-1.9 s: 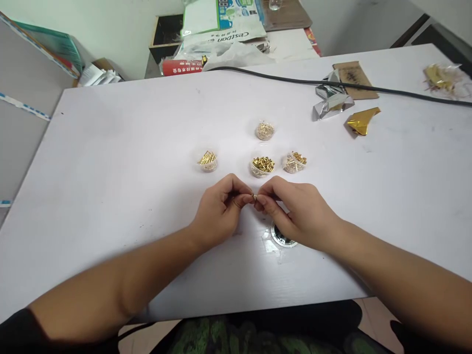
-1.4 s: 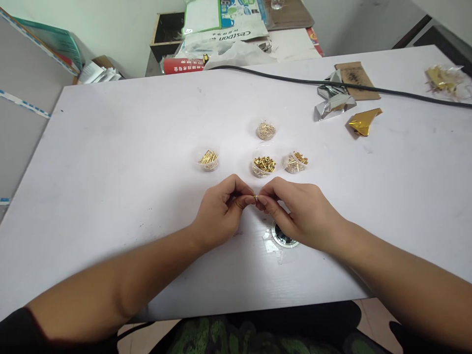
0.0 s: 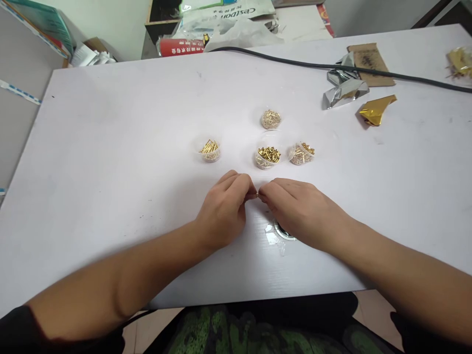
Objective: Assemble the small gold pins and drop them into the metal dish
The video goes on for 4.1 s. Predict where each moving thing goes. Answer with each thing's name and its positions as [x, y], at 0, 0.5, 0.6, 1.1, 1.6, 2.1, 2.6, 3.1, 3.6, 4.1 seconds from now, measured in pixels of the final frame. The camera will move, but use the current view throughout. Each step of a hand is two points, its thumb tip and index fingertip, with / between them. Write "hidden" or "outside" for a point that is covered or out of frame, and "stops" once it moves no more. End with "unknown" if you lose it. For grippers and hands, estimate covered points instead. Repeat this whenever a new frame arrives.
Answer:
gold pin tube: [257, 194] [259, 187] [261, 187] [264, 193] [265, 194] [267, 197] [270, 204] [269, 217] stops
left hand: [237, 195]/[252, 202] [247, 185]/[249, 192] [249, 184]/[250, 192] [255, 190]/[254, 197] [260, 192]/[256, 199] [261, 196]/[256, 207] [266, 207]/[263, 227] [264, 220]/[263, 238] stops
right hand: [282, 200]/[272, 212] [266, 191]/[263, 193] [268, 192]/[266, 197] [276, 198]/[282, 210] [273, 199]/[290, 211] [273, 198]/[295, 211] [273, 205]/[291, 227] [273, 218]/[289, 240] stops

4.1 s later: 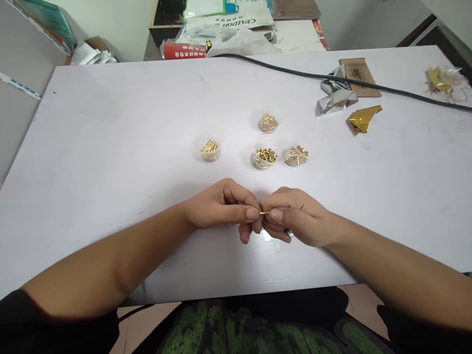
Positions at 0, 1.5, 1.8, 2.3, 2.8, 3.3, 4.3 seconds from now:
gold pin tube: [264, 212] [263, 208] [263, 205] [264, 201] [263, 204] [263, 206] [258, 201]
left hand: [261, 215]/[257, 233] [262, 212]/[255, 229] [263, 207]/[257, 222] [263, 201]/[261, 220] [262, 207]/[258, 224] [264, 207]/[257, 225] [262, 197]/[249, 214]
right hand: [266, 213]/[283, 232] [263, 210]/[274, 232] [265, 204]/[267, 227] [265, 201]/[267, 223] [266, 205]/[267, 227] [266, 207]/[264, 229] [261, 204]/[271, 222]

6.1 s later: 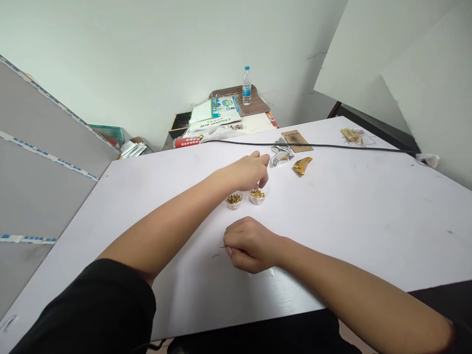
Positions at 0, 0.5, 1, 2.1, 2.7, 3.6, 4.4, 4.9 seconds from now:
gold pin tube: [223, 247] [223, 247] [222, 246] [224, 242] [227, 235] [235, 219] [234, 221] [228, 223]
left hand: [255, 184]/[260, 188] [253, 190]/[255, 196] [240, 160]/[242, 161] [238, 170]/[238, 172] [232, 161]/[233, 167] [224, 220]/[222, 228] [226, 218]/[223, 223] [224, 207]/[220, 230]
right hand: [235, 252]/[240, 255] [236, 252]/[242, 253] [236, 252]/[242, 253] [236, 248]/[244, 248] [238, 240]/[246, 242] [237, 220]/[246, 233] [237, 224]/[246, 233] [230, 225]/[238, 237]

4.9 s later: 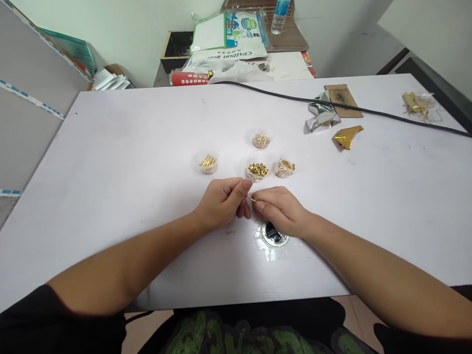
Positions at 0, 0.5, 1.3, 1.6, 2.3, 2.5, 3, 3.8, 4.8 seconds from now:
gold pin tube: [254, 200] [253, 198] [249, 198] [255, 195] [256, 193] [259, 190] [260, 192] stops
thin small gold pin: hidden hidden hidden [244, 193] [250, 191] [254, 189] hidden hidden hidden
left hand: [254, 180]/[242, 207] [254, 178]/[247, 207] [250, 177]/[241, 200] [252, 175]/[244, 193] [259, 184]/[249, 188] [259, 188]/[253, 187] [256, 191]/[245, 184] [256, 190]/[247, 174] [256, 192]/[247, 178]
right hand: [258, 204]/[265, 219] [255, 202]/[253, 218] [253, 200]/[259, 216] [257, 197]/[262, 214] [258, 194]/[266, 212] [261, 192]/[265, 210] [261, 193]/[269, 210] [261, 196]/[264, 213] [261, 196]/[271, 213]

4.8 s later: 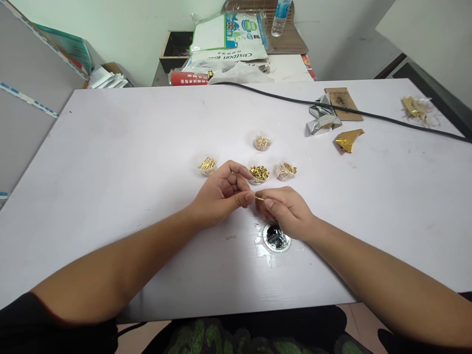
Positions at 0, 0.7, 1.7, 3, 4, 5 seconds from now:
left hand: [258, 196]/[248, 181] [257, 199]/[243, 180] [263, 196]/[234, 182] [258, 190]/[244, 176] [256, 193]/[236, 186] [258, 188]/[250, 194]
right hand: [262, 200]/[272, 218] [261, 201]/[269, 219] [260, 201]/[260, 215] [261, 196]/[271, 217] [259, 200]/[265, 216] [260, 196]/[267, 214]

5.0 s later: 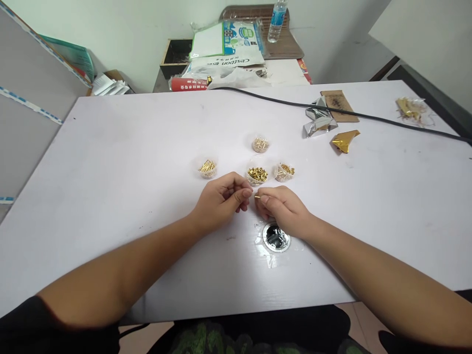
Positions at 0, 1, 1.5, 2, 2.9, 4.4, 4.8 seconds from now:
left hand: [256, 189]/[249, 195] [256, 193]/[252, 196] [252, 182]/[244, 203] [256, 194]/[250, 200] [254, 204]/[245, 206] [253, 192]/[244, 208] [256, 195]/[250, 213]

